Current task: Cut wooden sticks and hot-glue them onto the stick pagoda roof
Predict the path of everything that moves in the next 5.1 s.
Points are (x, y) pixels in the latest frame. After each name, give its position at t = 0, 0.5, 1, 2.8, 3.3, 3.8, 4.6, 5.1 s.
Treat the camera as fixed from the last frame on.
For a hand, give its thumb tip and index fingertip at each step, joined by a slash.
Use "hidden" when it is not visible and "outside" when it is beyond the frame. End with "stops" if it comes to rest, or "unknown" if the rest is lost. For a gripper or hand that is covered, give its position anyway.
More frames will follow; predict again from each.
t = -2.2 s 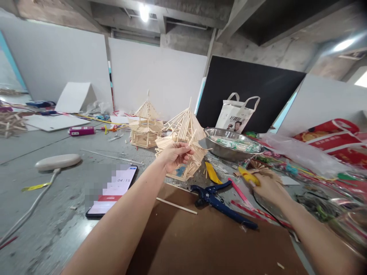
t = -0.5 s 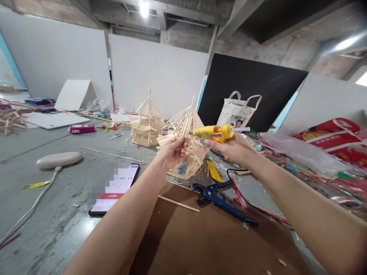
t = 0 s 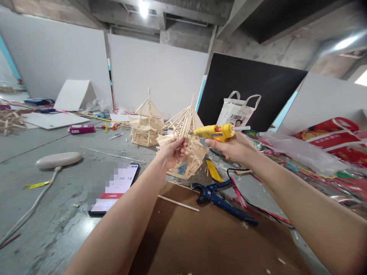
yellow hot glue gun: (218, 132) (221, 129) (219, 120) (252, 143) (251, 174) hidden hidden hidden
left hand: (184, 137)/(184, 140) (184, 138)/(184, 140) (184, 138)/(184, 140) (190, 139)/(188, 143) stops
right hand: (206, 140)/(207, 141) (210, 138)/(212, 140) (208, 126)/(208, 129) (241, 143)/(241, 147) (249, 169)/(256, 175) (216, 139)/(214, 136) (197, 143)/(192, 125) (197, 143)/(191, 125)

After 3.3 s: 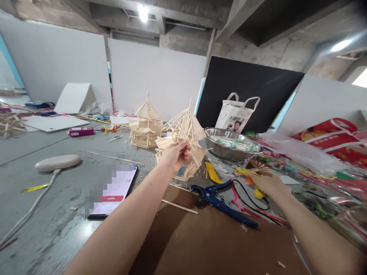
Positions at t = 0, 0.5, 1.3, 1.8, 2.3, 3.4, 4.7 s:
yellow hot glue gun: (250, 176) hidden hidden hidden hidden hidden (258, 182)
left hand: (188, 141)/(187, 144) (190, 140)/(188, 143) (191, 140)/(188, 142) (191, 140)/(188, 143) (190, 140)/(188, 143) (190, 139)/(187, 143) (204, 150)/(196, 158)
right hand: (249, 171)/(255, 177) (214, 141)/(212, 138) (196, 145)/(190, 127) (195, 145)/(190, 127) (195, 145)/(189, 127) (194, 146)/(190, 127) (212, 156)/(210, 146)

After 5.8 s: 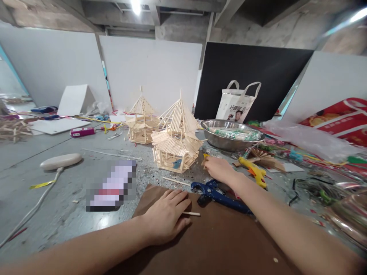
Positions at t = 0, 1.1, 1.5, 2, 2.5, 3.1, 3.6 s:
brown work mat: (204, 237) (192, 233) (189, 230) stops
short wooden stick: (177, 182) (195, 171) (202, 163) (184, 117) (165, 119) (176, 107) (204, 157)
short wooden stick: (190, 214) (190, 214) (190, 214) (190, 214) (156, 211) (170, 196) (177, 189)
left hand: (190, 221)/(194, 204) (172, 199)/(175, 186) (193, 170)/(193, 173) (183, 129)/(184, 134) (165, 126)/(166, 132) (177, 124)/(177, 130) (195, 170)/(192, 172)
right hand: (208, 167)/(204, 168) (209, 159)/(210, 163) (211, 155)/(211, 158) (196, 144)/(196, 143) (175, 210)/(175, 211) (187, 197)/(189, 201) (192, 195)/(194, 197)

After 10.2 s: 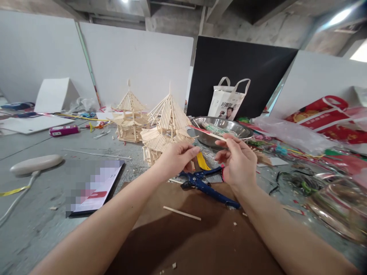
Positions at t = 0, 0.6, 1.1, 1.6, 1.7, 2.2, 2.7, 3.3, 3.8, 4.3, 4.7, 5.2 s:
red and clear chopstick wrapper: (208, 133) (190, 163) (207, 158) (200, 159) (200, 160) (192, 158) (205, 198) stops
long wooden chopstick: hidden hidden (221, 143) (214, 147) (216, 147) (282, 128) (252, 136) (214, 146) (223, 99) (233, 82) (218, 135) (200, 141)
long wooden chopstick: hidden hidden (222, 145) (215, 148) (216, 149) (281, 130) (249, 138) (213, 148) (220, 101) (217, 81) (215, 137) (202, 170)
left hand: (199, 149)/(198, 158) (197, 152)/(199, 161) (208, 162)/(203, 176) (202, 160)/(200, 172) (200, 162)/(198, 174) (189, 166)/(190, 169) unknown
right hand: (227, 139)/(223, 136) (214, 151)/(211, 149) (217, 143)/(211, 149) (222, 141)/(212, 143) (231, 136)/(224, 140) (318, 120)/(304, 121) unknown

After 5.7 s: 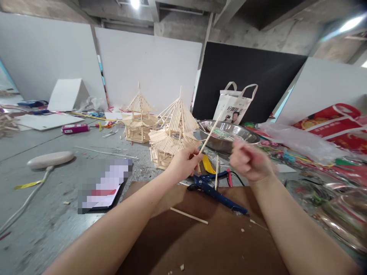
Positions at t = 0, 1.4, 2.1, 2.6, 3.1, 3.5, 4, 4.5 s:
blue pipe cutter: (210, 189) (223, 151) (242, 139) (238, 143) (236, 147) stops
long wooden chopstick: (210, 134) (165, 120) (184, 125) (177, 123) stops
left hand: (203, 155)/(202, 160) (165, 125)/(169, 126) (184, 141)/(189, 142) (176, 133)/(181, 137) (180, 139)/(180, 133) stops
right hand: (238, 145)/(229, 151) (222, 161)/(220, 159) (248, 147)/(245, 146) (244, 148)/(225, 141) (241, 152)/(220, 146) (240, 152)/(221, 144) (241, 152)/(219, 146) (239, 154)/(218, 147)

